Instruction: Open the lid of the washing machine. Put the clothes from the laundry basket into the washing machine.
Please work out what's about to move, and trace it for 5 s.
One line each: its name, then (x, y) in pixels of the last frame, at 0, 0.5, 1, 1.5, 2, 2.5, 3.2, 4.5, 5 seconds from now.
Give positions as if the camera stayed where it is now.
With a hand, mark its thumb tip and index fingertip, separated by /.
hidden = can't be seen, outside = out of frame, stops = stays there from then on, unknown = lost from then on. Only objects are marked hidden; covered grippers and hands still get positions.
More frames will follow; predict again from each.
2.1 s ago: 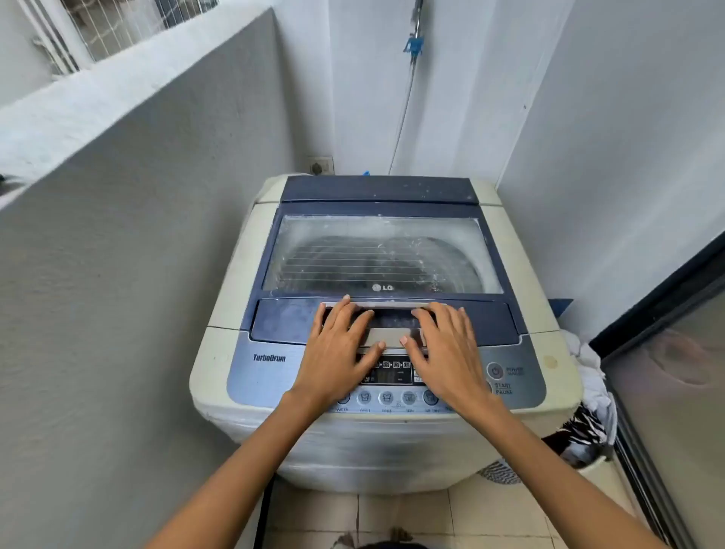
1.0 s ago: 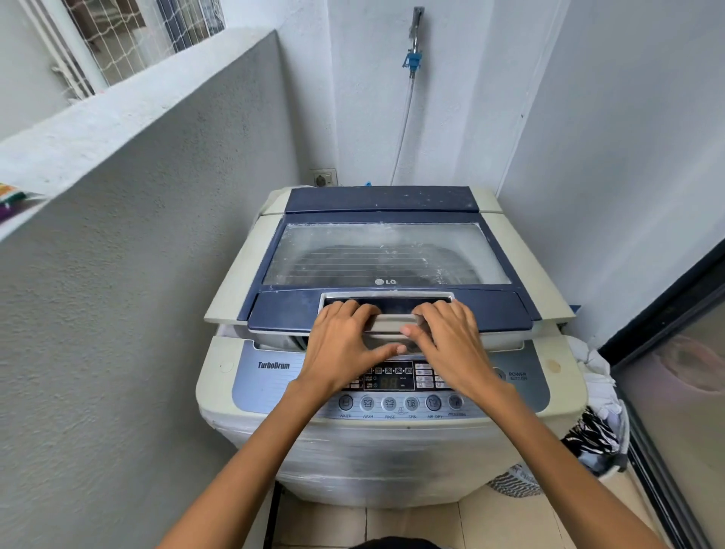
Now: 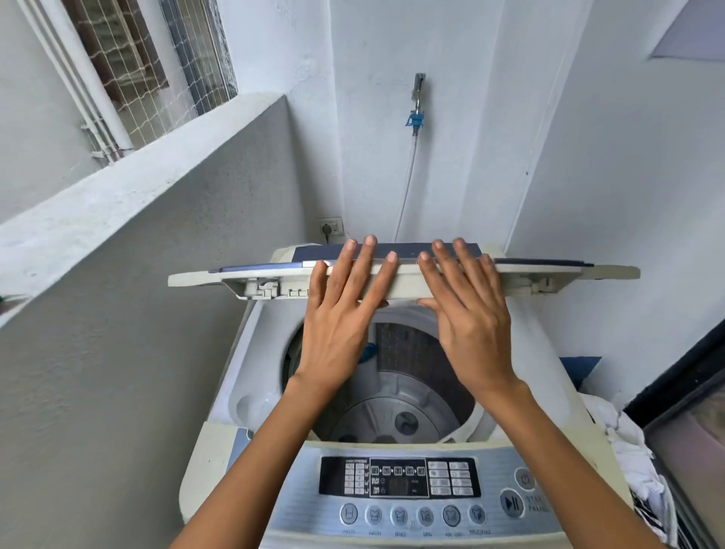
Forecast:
washing machine lid with clear window: (402, 276) (396, 219) (389, 213) (387, 216) (388, 214) (387, 208) stops
left hand: (354, 299)/(385, 247) (373, 160)/(381, 119) (389, 135)/(382, 92) (388, 131)/(379, 92) (385, 150)/(372, 103) (394, 165)/(375, 116) (386, 344)/(363, 290) (474, 480)/(455, 438) (692, 505)/(661, 452)
right hand: (434, 288)/(432, 246) (419, 152)/(417, 118) (407, 119)/(404, 90) (407, 117)/(403, 90) (422, 131)/(417, 85) (405, 163)/(421, 115) (404, 342)/(428, 290) (490, 480)/(487, 428) (681, 483)/(654, 436)

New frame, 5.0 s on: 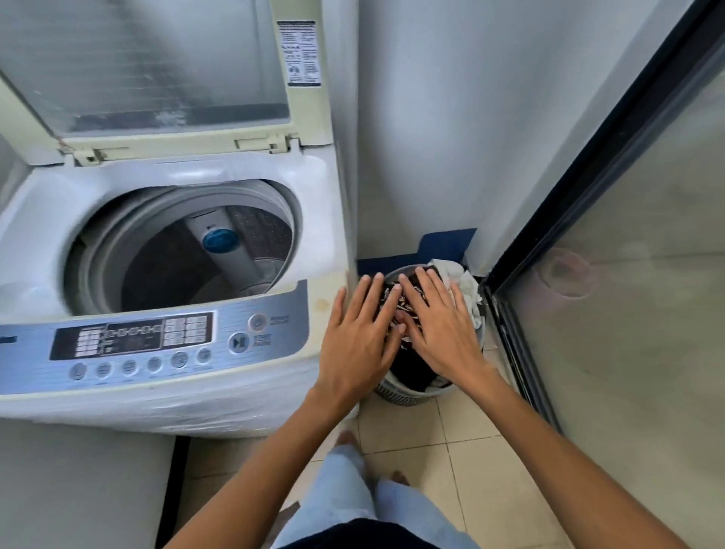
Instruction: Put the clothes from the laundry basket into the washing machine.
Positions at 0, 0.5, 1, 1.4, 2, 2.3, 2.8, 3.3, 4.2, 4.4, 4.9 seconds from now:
black and white patterned garment: (397, 311) (397, 311) (397, 311) (416, 317) (433, 310) (443, 294) (420, 217) (245, 136) (224, 300) stops
left hand: (399, 325)/(393, 288) (413, 329)/(419, 292) (424, 328)/(412, 292) (413, 324)/(412, 303) (428, 305)/(429, 289) (460, 298)/(432, 270) (424, 211)/(417, 186) (193, 107)/(178, 78) (187, 231)/(165, 187) (204, 223)/(185, 181) (327, 192)/(305, 153)
right hand: (401, 310)/(404, 278) (457, 318)/(455, 287) (444, 342)/(437, 317) (438, 334)/(428, 305) (456, 304)/(446, 284) (467, 276)/(458, 252) (455, 186)/(458, 153) (230, 83)/(210, 26) (190, 201)/(192, 187) (208, 210)/(206, 185) (346, 195)/(342, 164)

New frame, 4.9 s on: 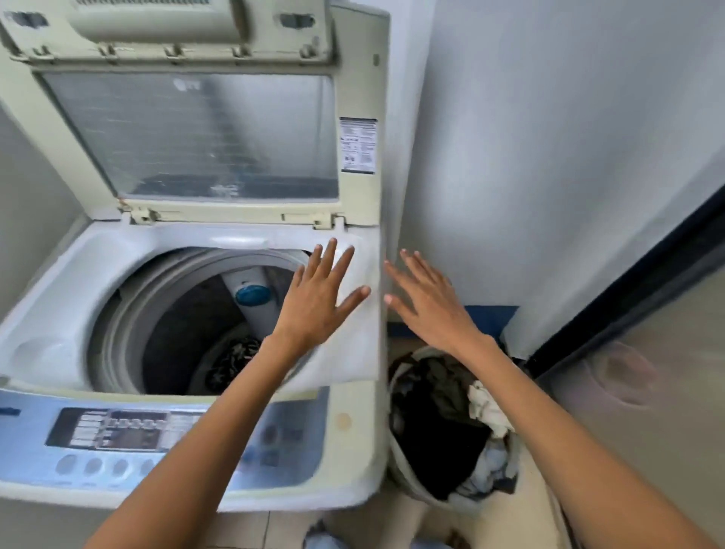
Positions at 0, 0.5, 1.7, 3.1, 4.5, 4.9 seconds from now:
white garment: (488, 408) (488, 408) (493, 388) (508, 304) (263, 305) (270, 344)
left hand: (368, 288)/(349, 243) (509, 356)/(492, 316) (490, 411)/(506, 374) (507, 311)/(503, 285) (255, 300)/(236, 274) (266, 282)/(262, 250)
right hand: (387, 292)/(387, 257) (532, 369)/(526, 338) (502, 425)/(496, 402) (512, 322)/(517, 277) (271, 286)/(269, 256) (293, 277)/(290, 260)

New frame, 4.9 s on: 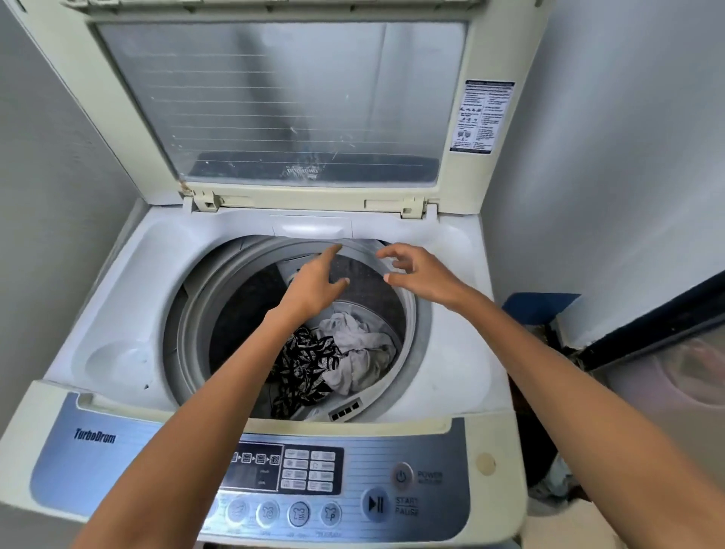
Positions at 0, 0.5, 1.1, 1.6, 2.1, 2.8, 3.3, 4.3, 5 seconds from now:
olive gray garment: (536, 386) (536, 386) (536, 386) (536, 386) (535, 384) (579, 367) (696, 312) (310, 270) (298, 376)
left hand: (347, 279)/(339, 241) (532, 298)/(539, 253) (568, 385)/(557, 356) (542, 396)/(530, 361) (525, 397)/(520, 384) (558, 382)/(568, 372) (664, 337)/(639, 312) (300, 292)/(294, 255) (336, 318)/(338, 267)
right hand: (383, 275)/(375, 254) (555, 290)/(546, 268) (642, 383)/(630, 375) (571, 397)/(574, 386) (538, 392)/(540, 382) (582, 384)/(584, 364) (682, 327)/(697, 306) (329, 271)/(317, 248) (349, 297)/(344, 280)

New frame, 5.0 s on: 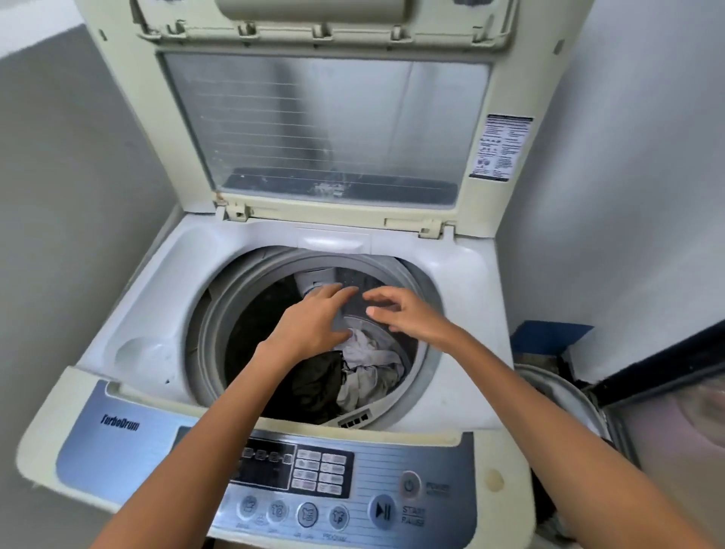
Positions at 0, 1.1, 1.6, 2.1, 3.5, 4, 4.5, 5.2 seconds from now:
black garment: (553, 471) (553, 471) (553, 471) (519, 437) (715, 404) outside (362, 227) (321, 303)
left hand: (352, 329)/(356, 280) (581, 449)/(573, 399) (535, 499)/(521, 431) (499, 467)/(508, 429) (649, 407)/(678, 389) (679, 302)/(685, 273) (321, 248)/(335, 218) (287, 311)/(302, 290)
right hand: (366, 309)/(361, 293) (639, 433)/(628, 413) (553, 429)/(556, 407) (521, 426)/(518, 410) (719, 383)/(709, 357) outside (389, 198)/(380, 183) (330, 278)/(320, 287)

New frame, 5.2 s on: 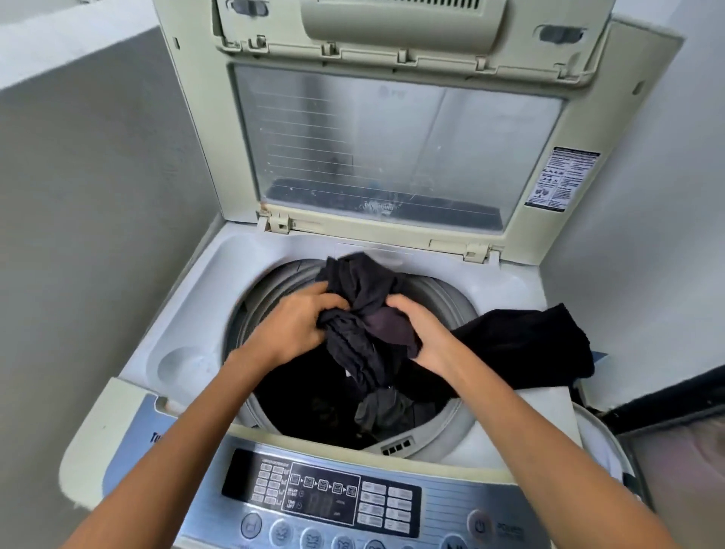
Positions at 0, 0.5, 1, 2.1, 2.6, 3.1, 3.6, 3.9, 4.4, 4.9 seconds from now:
black garment: (365, 323) (428, 390) (384, 383) (384, 383) hidden hidden hidden hidden hidden hidden
bundle of blue and pale blue clothes: (590, 516) (590, 516) (590, 516) (590, 516) (590, 516) (590, 516) (590, 516) (577, 506) (610, 472) (723, 448)
left hand: (336, 330)/(350, 309) (487, 382)/(495, 332) (395, 363)/(414, 339) (625, 448)/(641, 427) (541, 487)/(545, 454) (525, 468)/(534, 436) (535, 489)/(577, 466) (541, 479)/(558, 476) (559, 449)/(564, 429) (635, 418)/(626, 384)
right hand: (379, 298)/(367, 306) (512, 361)/(512, 335) (446, 354)/(444, 342) (690, 491)/(681, 480) (598, 512)/(599, 498) (547, 515)/(570, 484) outside/(597, 504) (585, 542)/(577, 500) (608, 498)/(620, 468) outside/(715, 435)

